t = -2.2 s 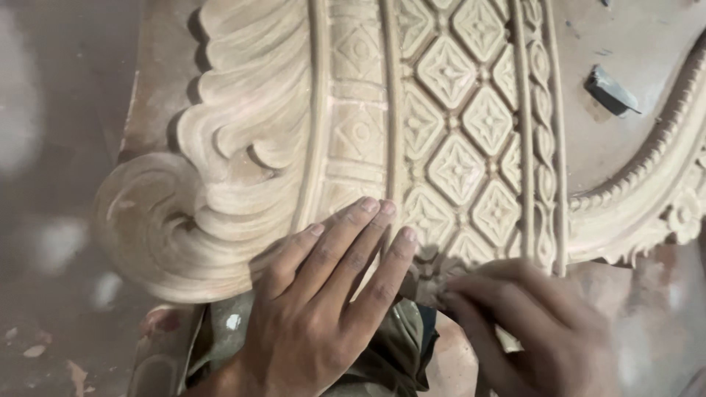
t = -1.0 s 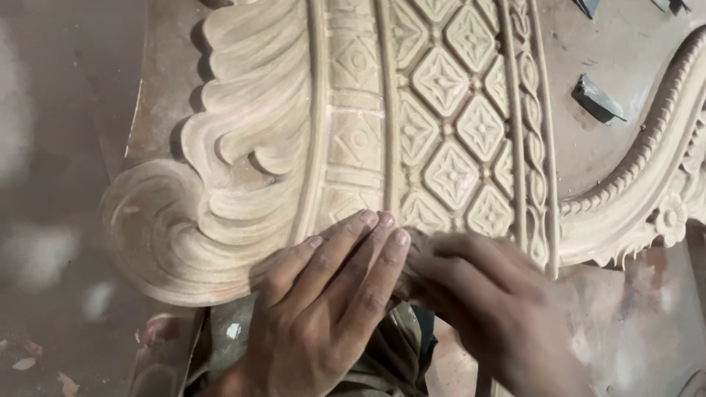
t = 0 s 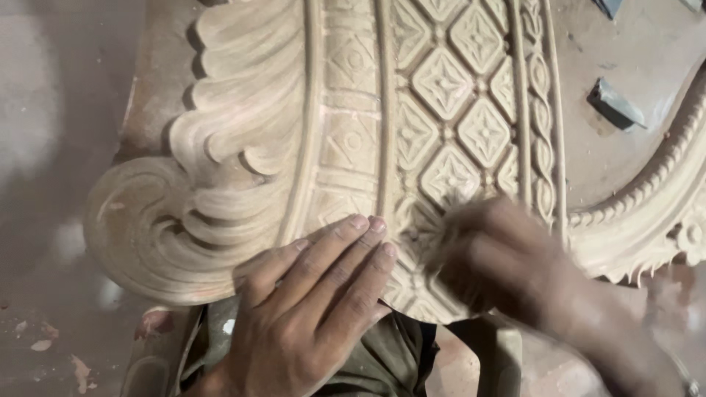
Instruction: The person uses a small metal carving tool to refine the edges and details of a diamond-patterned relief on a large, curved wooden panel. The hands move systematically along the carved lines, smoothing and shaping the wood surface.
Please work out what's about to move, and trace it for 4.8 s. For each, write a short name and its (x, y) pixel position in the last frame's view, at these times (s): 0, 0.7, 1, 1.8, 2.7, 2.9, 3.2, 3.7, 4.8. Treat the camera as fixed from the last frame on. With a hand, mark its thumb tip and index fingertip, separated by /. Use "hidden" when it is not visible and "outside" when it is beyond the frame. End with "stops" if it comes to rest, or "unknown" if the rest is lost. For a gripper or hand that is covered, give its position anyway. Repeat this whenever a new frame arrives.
small folded gray sandpaper piece: hidden hidden hidden (459, 289) (468, 256) (486, 270) (486, 274) (463, 243) (507, 286)
left hand: (391, 287)/(386, 243) (399, 296)/(390, 248) (393, 287)/(391, 249) (373, 279)/(391, 250) (445, 316)/(428, 262) (441, 307)/(431, 260) (447, 303)/(437, 256) (448, 298)/(436, 260) (444, 304)/(432, 275)
right hand: (437, 277)/(433, 246) (440, 278)/(440, 253) (449, 298)/(438, 279) (454, 299)/(461, 290) (479, 266)/(483, 246) (478, 273)/(481, 250) (482, 283)/(487, 260) (480, 264)/(485, 238) (514, 299)/(516, 286)

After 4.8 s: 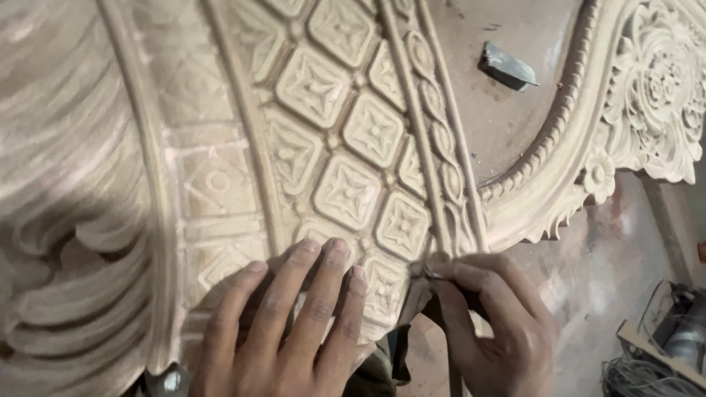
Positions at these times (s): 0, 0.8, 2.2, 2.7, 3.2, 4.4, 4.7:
small folded gray sandpaper piece: (432, 273) (444, 290) hidden hidden hidden hidden (437, 247)
left hand: (359, 318)/(348, 285) (375, 354)/(363, 297) (431, 276)/(439, 267) (432, 277)/(451, 274) (419, 269)/(427, 271) (472, 230)/(471, 234) (458, 231)/(448, 232)
right hand: (441, 286)/(441, 273) (448, 292)/(449, 275) (464, 172)/(460, 152) (465, 169)/(458, 150) (462, 167)/(456, 147) (506, 168)/(502, 151) (513, 167)/(509, 153)

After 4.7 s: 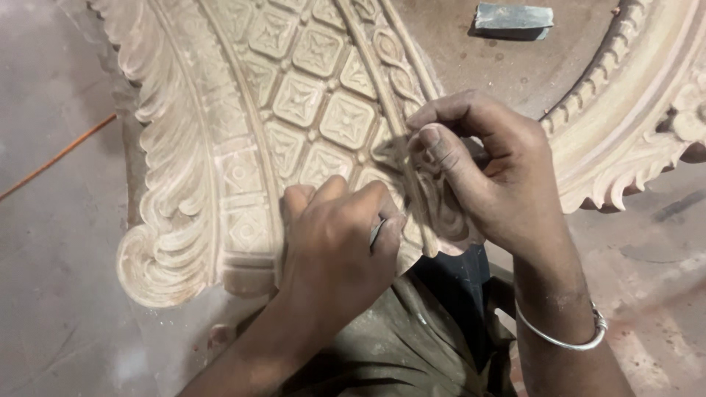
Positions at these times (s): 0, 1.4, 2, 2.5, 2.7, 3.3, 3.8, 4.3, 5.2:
small folded gray sandpaper piece: (377, 228) (409, 325) (409, 333) (441, 197) (421, 192) (426, 212) (434, 210) (447, 196) (408, 185)
left hand: (402, 210)/(394, 213) (365, 330)/(371, 293) (358, 312)/(353, 304) (358, 278)/(356, 239) (342, 261)/(345, 233) (335, 258)/(350, 229) (342, 260)/(354, 232) (357, 261)/(367, 239) (370, 277)/(371, 245)
right hand: (426, 133)/(416, 122) (442, 335)/(443, 312) (425, 339)/(445, 340) (475, 217)/(439, 174) (454, 211)/(406, 176) (440, 226)/(402, 208) (447, 241)/(416, 213) (477, 206)/(452, 170) (414, 193)/(406, 177)

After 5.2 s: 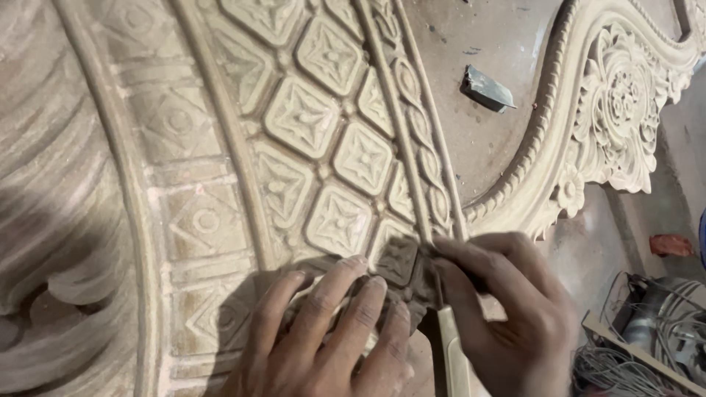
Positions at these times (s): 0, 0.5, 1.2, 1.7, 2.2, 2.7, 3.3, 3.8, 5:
small folded gray sandpaper piece: (431, 251) (394, 218) (404, 224) (415, 223) (420, 223) (439, 224) (392, 210) hidden (377, 196)
left hand: (403, 364)/(388, 318) (403, 359)/(384, 315) (404, 359)/(382, 306) (406, 365)/(386, 310) (410, 361)/(387, 304) (404, 363)/(382, 308) (401, 366)/(383, 311) (333, 337)/(317, 275) (329, 328)/(302, 272)
right hand: (437, 262)/(434, 243) (416, 235)/(422, 217) (408, 237)/(405, 212) (431, 241)/(438, 229) (427, 232)/(434, 219) (440, 228)/(446, 208) (410, 221)/(413, 200) (366, 255)/(369, 228) (387, 227)/(382, 196)

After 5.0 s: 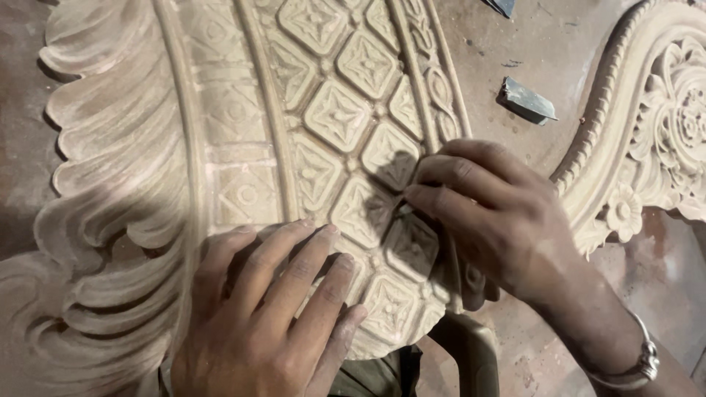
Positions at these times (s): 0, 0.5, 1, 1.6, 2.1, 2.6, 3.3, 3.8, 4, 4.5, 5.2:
small folded gray sandpaper piece: (404, 205) (398, 241) hidden hidden (383, 250) (383, 255) (391, 272) (378, 254) (394, 255) (368, 230) (406, 265)
left hand: (359, 316)/(337, 267) (354, 315)/(340, 275) (354, 314)/(344, 276) (364, 317)/(347, 271) (385, 341)/(348, 254) (366, 325)/(336, 252) (366, 318)/(336, 247) (368, 320)/(343, 231) (370, 325)/(338, 228) (367, 324)/(319, 222) (363, 333)/(331, 242)
right hand: (413, 233)/(408, 204) (455, 265)/(423, 226) (428, 280)/(391, 244) (414, 324)/(380, 253) (419, 298)/(398, 254) (402, 273)/(399, 249) (400, 277)/(401, 257) (406, 275)/(402, 257) (397, 251)/(400, 234) (385, 255)/(384, 236) (402, 263)/(403, 243)

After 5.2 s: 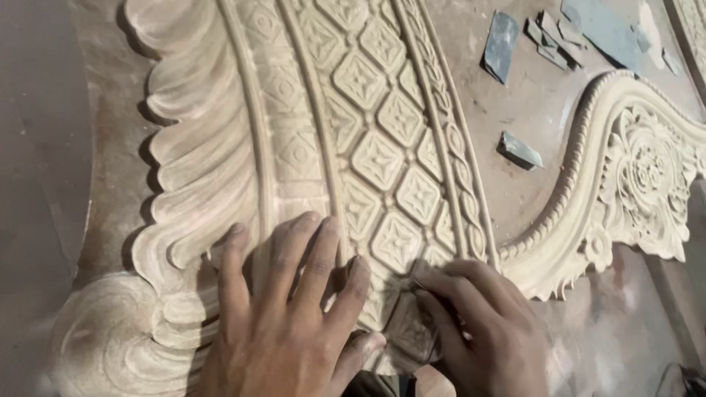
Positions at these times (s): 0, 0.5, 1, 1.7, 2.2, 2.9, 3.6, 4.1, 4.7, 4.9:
small folded gray sandpaper piece: (417, 283) (391, 276) (388, 287) (377, 250) hidden hidden hidden hidden hidden hidden
left hand: (383, 343)/(355, 260) (373, 331)/(352, 247) (382, 338)/(351, 264) (329, 308)/(325, 273) (326, 311)/(323, 275) (327, 308)/(319, 269) stops
right hand: (413, 282)/(414, 264) (400, 296)/(397, 264) (390, 292)/(382, 254) (407, 277)/(394, 248) (366, 303)/(352, 274) (367, 254)/(368, 236) (366, 209)/(374, 200) (365, 245)/(360, 221) (406, 239)/(394, 219) (407, 244)/(390, 221)

